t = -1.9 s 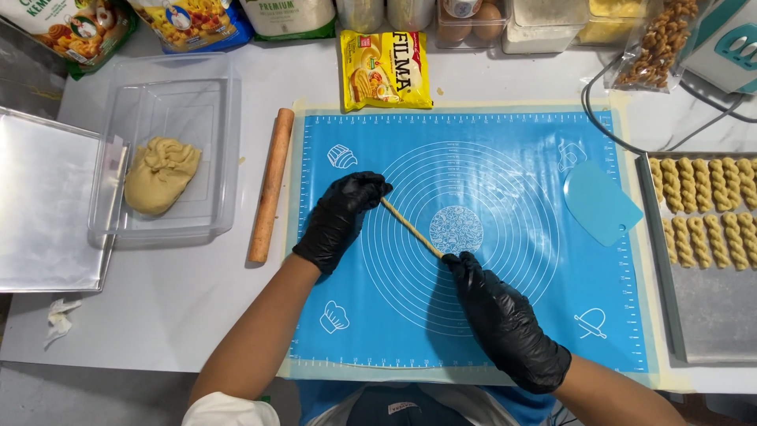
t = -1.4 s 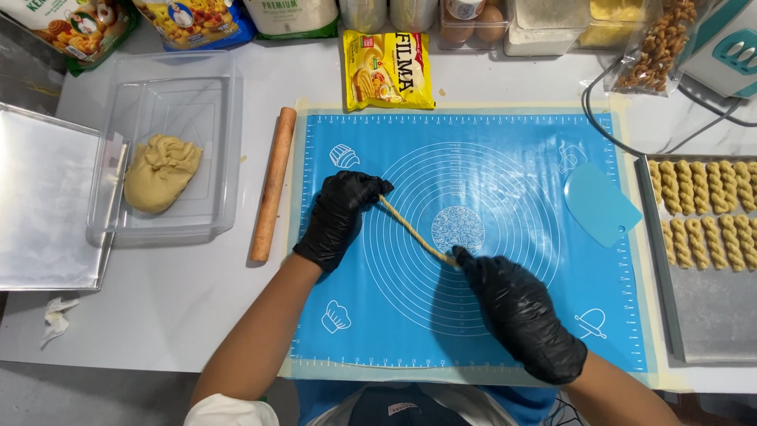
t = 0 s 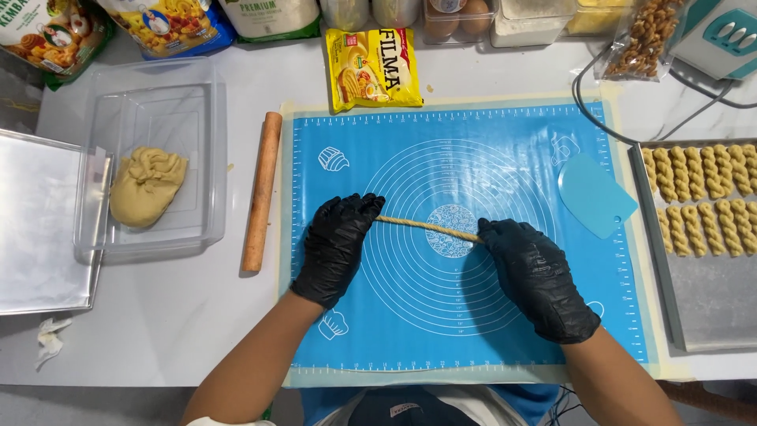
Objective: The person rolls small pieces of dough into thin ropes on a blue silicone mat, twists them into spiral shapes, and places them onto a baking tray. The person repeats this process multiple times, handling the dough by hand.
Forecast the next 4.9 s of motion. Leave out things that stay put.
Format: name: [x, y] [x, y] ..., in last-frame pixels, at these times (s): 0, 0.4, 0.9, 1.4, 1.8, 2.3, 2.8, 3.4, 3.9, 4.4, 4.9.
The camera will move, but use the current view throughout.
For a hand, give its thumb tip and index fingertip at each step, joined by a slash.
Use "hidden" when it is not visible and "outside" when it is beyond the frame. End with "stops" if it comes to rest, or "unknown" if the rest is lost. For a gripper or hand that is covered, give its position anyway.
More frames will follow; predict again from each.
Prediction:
dough rope: [428, 226] [428, 205] [423, 215] [428, 218] [422, 219] [421, 218] [424, 216] [433, 251] [424, 262] [420, 254] [419, 244]
left hand: [371, 232]/[376, 199] [372, 224]/[376, 202] [370, 238]/[377, 205] [363, 230]/[363, 196] [364, 234]/[362, 206] [358, 218]/[355, 202] [356, 201]/[360, 190] [401, 239]/[399, 231] [430, 239]/[430, 231] [427, 232]/[427, 217] [401, 214]/[434, 240]
right hand: [483, 251]/[484, 230] [493, 224]/[484, 193] [484, 256]/[477, 219] [487, 246]/[488, 219] [492, 248]/[483, 222] [488, 238]/[485, 219] [493, 214]/[490, 202] [481, 234]/[481, 216] [444, 249]/[434, 206] [429, 250]/[432, 198] [418, 253]/[413, 236]

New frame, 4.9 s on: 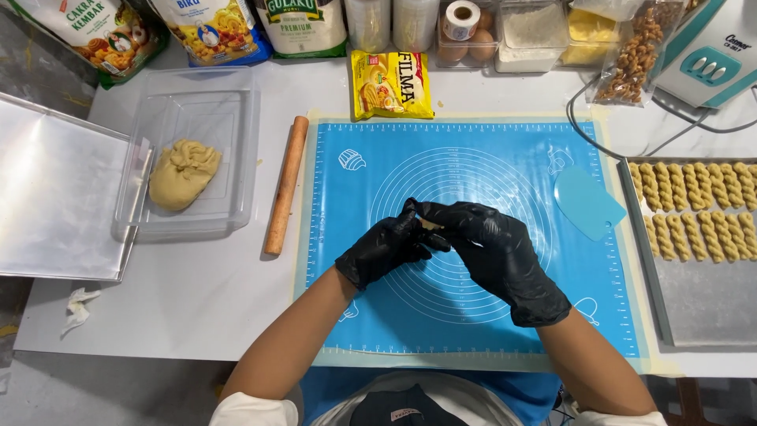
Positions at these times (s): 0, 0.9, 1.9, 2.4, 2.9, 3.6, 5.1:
dough rope: [431, 225] [448, 218] [424, 221] [423, 220] [445, 219] [438, 222] [431, 220]
left hand: [415, 202]/[443, 229] [431, 234]/[436, 208] [415, 222]/[420, 208] [407, 220]/[405, 211] [430, 234]/[441, 213] [426, 234]/[429, 209] [410, 223]/[430, 205]
right hand: [432, 226]/[428, 209] [473, 205]/[461, 195] [447, 217]/[437, 203] [452, 218]/[444, 208] [457, 216]/[454, 199] [448, 228]/[443, 210] [449, 218]/[448, 205]

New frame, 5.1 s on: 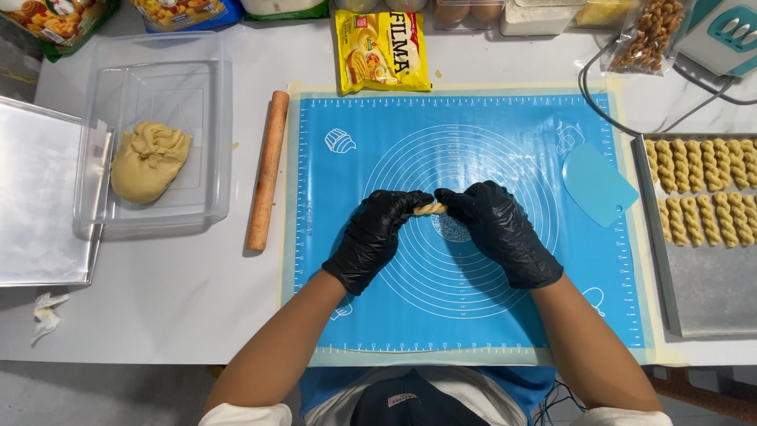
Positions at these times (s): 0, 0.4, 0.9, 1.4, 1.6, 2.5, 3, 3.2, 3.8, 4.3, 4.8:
dough rope: [428, 209] [423, 210] [428, 209] [452, 207] [454, 208] [452, 211] [451, 212] [452, 211] [441, 214] [423, 212] [415, 211]
light blue dough scraper: [598, 185] [598, 185] [598, 185] [598, 185] [598, 185] [594, 187] [593, 191] [592, 190] [537, 202] [452, 199] [445, 201]
left hand: [405, 215]/[427, 195] [402, 211]/[417, 193] [409, 219]/[418, 205] [431, 223]/[445, 201] [425, 221]/[456, 207] [419, 220]/[451, 208] [418, 223]/[451, 211] [419, 223]/[450, 209] [419, 225]/[441, 201] [418, 217]/[427, 190] [406, 224]/[411, 197]
right hand: [447, 207]/[446, 192] [448, 217]/[442, 200] [456, 214]/[447, 199] [470, 203]/[464, 183] [573, 175]/[602, 135] [561, 201]/[613, 177] [558, 203]/[610, 178] [558, 201]/[609, 172] [525, 207]/[565, 148] [448, 214]/[458, 179] [425, 206]/[433, 193]

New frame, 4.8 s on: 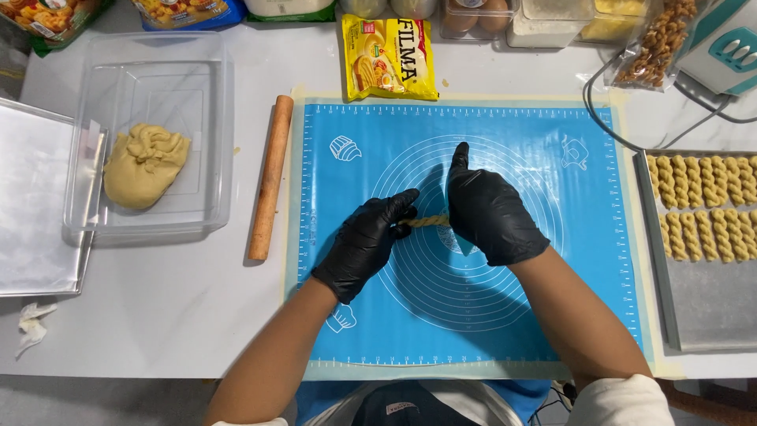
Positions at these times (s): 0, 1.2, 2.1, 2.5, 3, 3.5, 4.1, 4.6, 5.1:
dough rope: [425, 221] [430, 220] [420, 221] [427, 222] [495, 258] outside outside outside outside
light blue dough scraper: [457, 213] [550, 194] [552, 201] stops
left hand: [415, 235]/[421, 208] [407, 224]/[408, 194] [414, 230]/[411, 214] [416, 229]/[414, 217] [486, 253]/[487, 238] [744, 279]/[742, 278] outside outside outside
right hand: [436, 217]/[443, 204] [557, 177]/[576, 145] [445, 225]/[435, 212] [445, 226]/[431, 211] [522, 271]/[503, 255] outside outside outside outside

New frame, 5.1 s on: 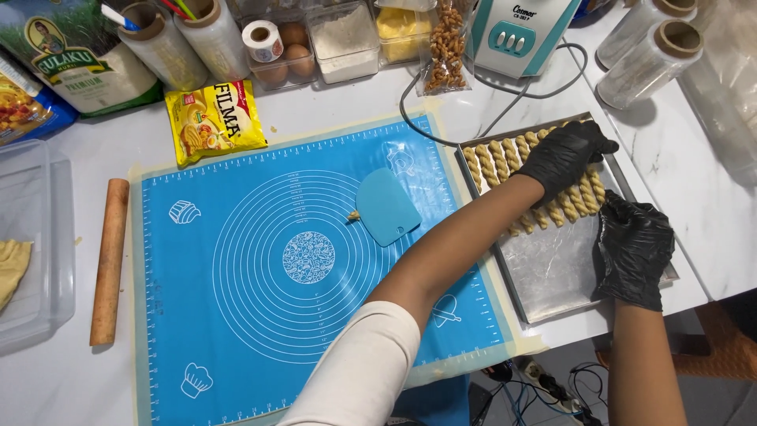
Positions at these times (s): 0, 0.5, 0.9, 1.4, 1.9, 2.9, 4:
large lump of dough: [12, 271] [12, 271] [12, 271] [12, 271] [17, 259] outside outside
small dough scrap: [354, 215] [355, 215] [356, 214] [100, 223] hidden hidden hidden
left hand: [600, 155]/[609, 154] [396, 174]/[408, 159] [363, 228]/[358, 210] [105, 228]/[94, 206] outside outside outside
right hand: [607, 206]/[608, 192] [616, 199]/[635, 174] [373, 216]/[396, 164] [367, 224]/[381, 191] [366, 220]/[391, 190] [372, 219]/[390, 174] [377, 222]/[390, 175]

